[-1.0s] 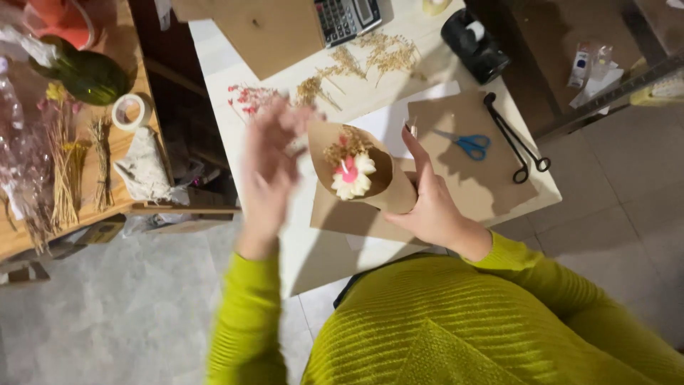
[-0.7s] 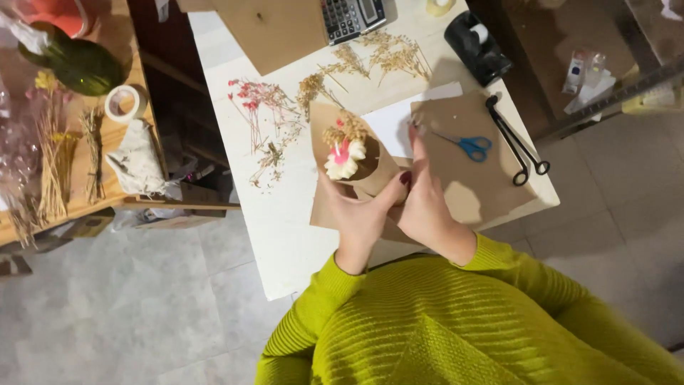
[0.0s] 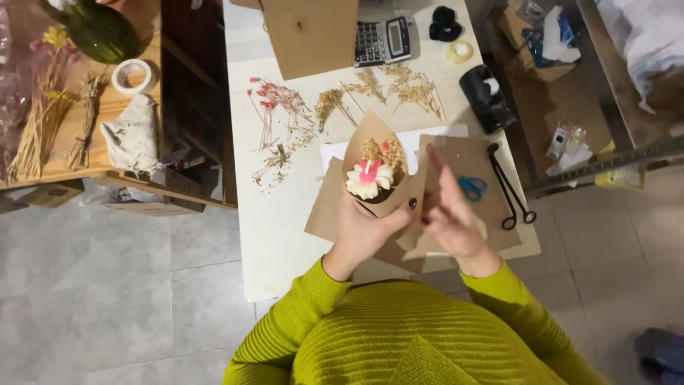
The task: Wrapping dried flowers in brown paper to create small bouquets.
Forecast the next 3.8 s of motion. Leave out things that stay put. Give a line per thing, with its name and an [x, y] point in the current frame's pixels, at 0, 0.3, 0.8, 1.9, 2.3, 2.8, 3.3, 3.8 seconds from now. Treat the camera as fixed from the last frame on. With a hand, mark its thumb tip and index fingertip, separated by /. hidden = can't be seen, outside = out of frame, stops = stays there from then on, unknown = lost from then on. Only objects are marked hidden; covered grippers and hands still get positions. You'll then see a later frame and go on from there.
brown paper cone bouquet: [378, 180] [390, 188] [400, 191] [393, 176] [377, 182] [339, 175] [338, 168] [343, 166]
small piece of clear tape: hidden hidden hidden hidden hidden [419, 170] [460, 173] [435, 168]
left hand: [410, 202]/[386, 165] [425, 225]/[414, 183] [428, 231]/[428, 184] [398, 198]/[375, 171] [417, 198]/[382, 164] [366, 201]/[374, 163] [369, 196]/[371, 159] [375, 194]/[378, 148]
right hand: [414, 220]/[439, 146] [442, 191]/[476, 137] [433, 179]/[482, 136] [415, 167]/[446, 136] [408, 180]/[442, 147] [388, 216]/[419, 169] [397, 211]/[451, 177] [385, 232]/[428, 179]

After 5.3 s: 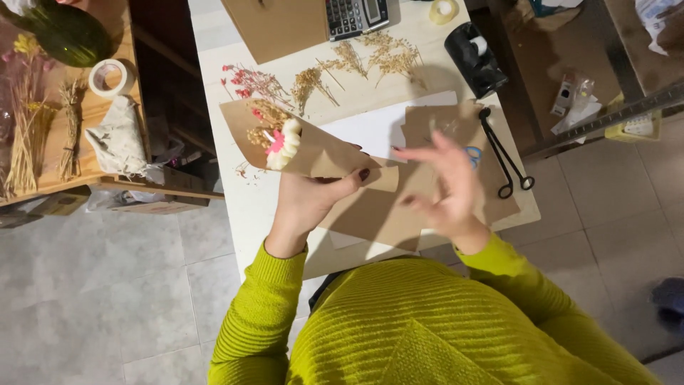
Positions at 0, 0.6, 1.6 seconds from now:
small piece of clear tape: [440, 127] [407, 168] hidden
right hand: [406, 192]/[443, 136] [413, 181]/[416, 177] [415, 186]/[422, 176]

